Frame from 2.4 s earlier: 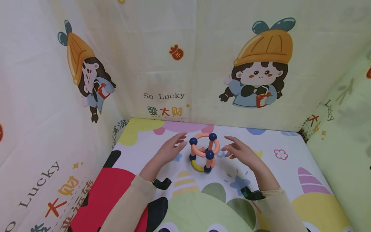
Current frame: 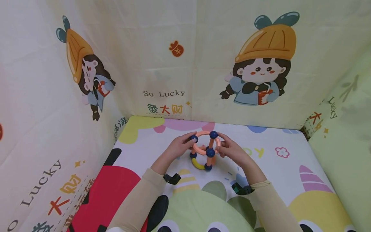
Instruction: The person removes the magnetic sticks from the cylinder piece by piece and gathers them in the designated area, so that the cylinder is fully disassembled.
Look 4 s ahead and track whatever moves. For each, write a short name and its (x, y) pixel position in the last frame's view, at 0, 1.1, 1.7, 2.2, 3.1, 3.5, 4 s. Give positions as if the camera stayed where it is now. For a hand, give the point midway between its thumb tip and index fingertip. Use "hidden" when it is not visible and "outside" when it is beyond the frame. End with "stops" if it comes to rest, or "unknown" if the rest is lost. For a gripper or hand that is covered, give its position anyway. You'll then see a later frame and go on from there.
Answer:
curved peach magnetic stick: (219, 144) (218, 145) (218, 145) (219, 145) (217, 145) (215, 149) (213, 150)
left hand: (197, 137) (197, 137) (191, 139) (191, 151) (195, 157) (193, 154) (194, 153)
right hand: (215, 140) (217, 139) (217, 138) (216, 133) (213, 135) (212, 137) (212, 139)

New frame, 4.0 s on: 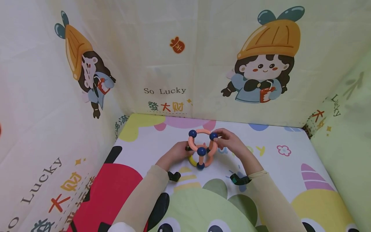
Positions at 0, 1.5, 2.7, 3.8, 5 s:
curved peach magnetic stick: (214, 148) (214, 149) (227, 147) (233, 150) (231, 150)
left hand: (195, 151) (193, 131) (192, 131) (202, 165) (204, 167)
right hand: (213, 137) (215, 145) (231, 147) (237, 151) (218, 134)

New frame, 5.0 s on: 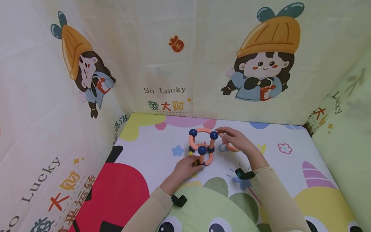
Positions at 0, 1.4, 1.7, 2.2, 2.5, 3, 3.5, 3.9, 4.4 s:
dark blue magnetic ball: (214, 135) (212, 142) stops
straight peach magnetic stick: (212, 143) (211, 150) stops
left hand: (204, 166) (195, 166) (193, 164) (187, 142) (191, 142) stops
right hand: (218, 133) (211, 138) (212, 139) (212, 131) (210, 131) (208, 132) stops

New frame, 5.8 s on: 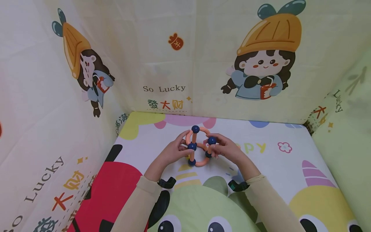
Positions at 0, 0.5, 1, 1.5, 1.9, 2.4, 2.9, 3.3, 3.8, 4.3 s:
dark blue magnetic ball: (212, 140) (212, 139) (217, 137) (229, 136) (234, 139) stops
left hand: (192, 141) (192, 141) (192, 141) (192, 141) (192, 141) (192, 141) (190, 141) (192, 147) (194, 158) (194, 159)
right hand: (208, 141) (209, 140) (215, 137) (228, 136) (233, 139) (233, 141) (233, 140) (225, 138) (209, 148) (209, 150)

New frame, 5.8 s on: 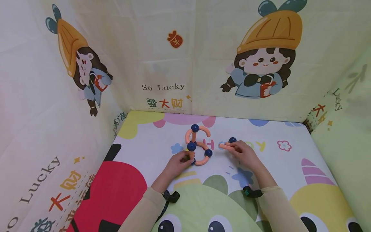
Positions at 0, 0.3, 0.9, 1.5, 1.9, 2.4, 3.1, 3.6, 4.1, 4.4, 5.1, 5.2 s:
curved peach magnetic stick: (205, 130) (205, 130) (205, 130) (205, 130) (205, 130) (205, 130) (205, 129) (205, 129) (207, 128) (210, 132) (224, 139) (226, 141)
right hand: (229, 149) (234, 151) (236, 151) (237, 151) (236, 144) (214, 131) (199, 129) (198, 128) (201, 127) (206, 129) (224, 136) (226, 138)

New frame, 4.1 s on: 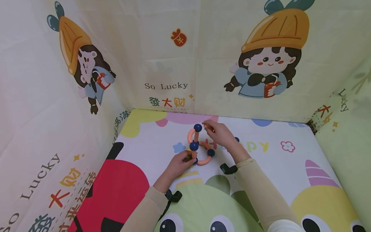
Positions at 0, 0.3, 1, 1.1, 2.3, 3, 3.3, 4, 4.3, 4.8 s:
curved peach magnetic stick: (209, 128) (212, 132) (227, 139) (229, 142) (240, 155) (239, 155) (239, 155) (234, 156) stops
left hand: (196, 159) (196, 159) (196, 158) (196, 158) (196, 158) (196, 158) (196, 158) (190, 154) (186, 144) (188, 131)
right hand: (203, 127) (209, 129) (227, 136) (229, 138) (244, 155) (244, 156) (244, 156) (226, 139) (215, 133) (203, 127)

